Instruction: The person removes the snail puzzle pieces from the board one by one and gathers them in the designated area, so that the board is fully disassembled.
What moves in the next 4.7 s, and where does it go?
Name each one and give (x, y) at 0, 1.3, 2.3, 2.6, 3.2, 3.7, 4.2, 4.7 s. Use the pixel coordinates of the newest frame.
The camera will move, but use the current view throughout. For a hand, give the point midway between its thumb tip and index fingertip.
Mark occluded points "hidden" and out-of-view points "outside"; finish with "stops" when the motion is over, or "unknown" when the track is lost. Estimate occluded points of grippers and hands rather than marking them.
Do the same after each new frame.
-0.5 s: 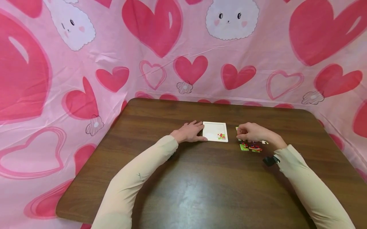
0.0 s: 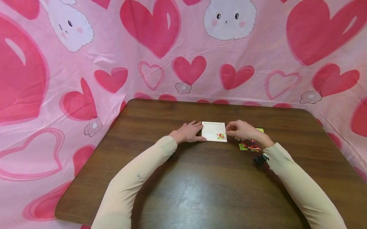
green and red snail puzzle corner piece: (221, 136) (220, 136) (223, 136) (235, 137) (250, 140) (259, 144) (268, 149) (268, 150)
right hand: (227, 134) (220, 137) (223, 136) (235, 136) (251, 139) (261, 144) (268, 148) (269, 149)

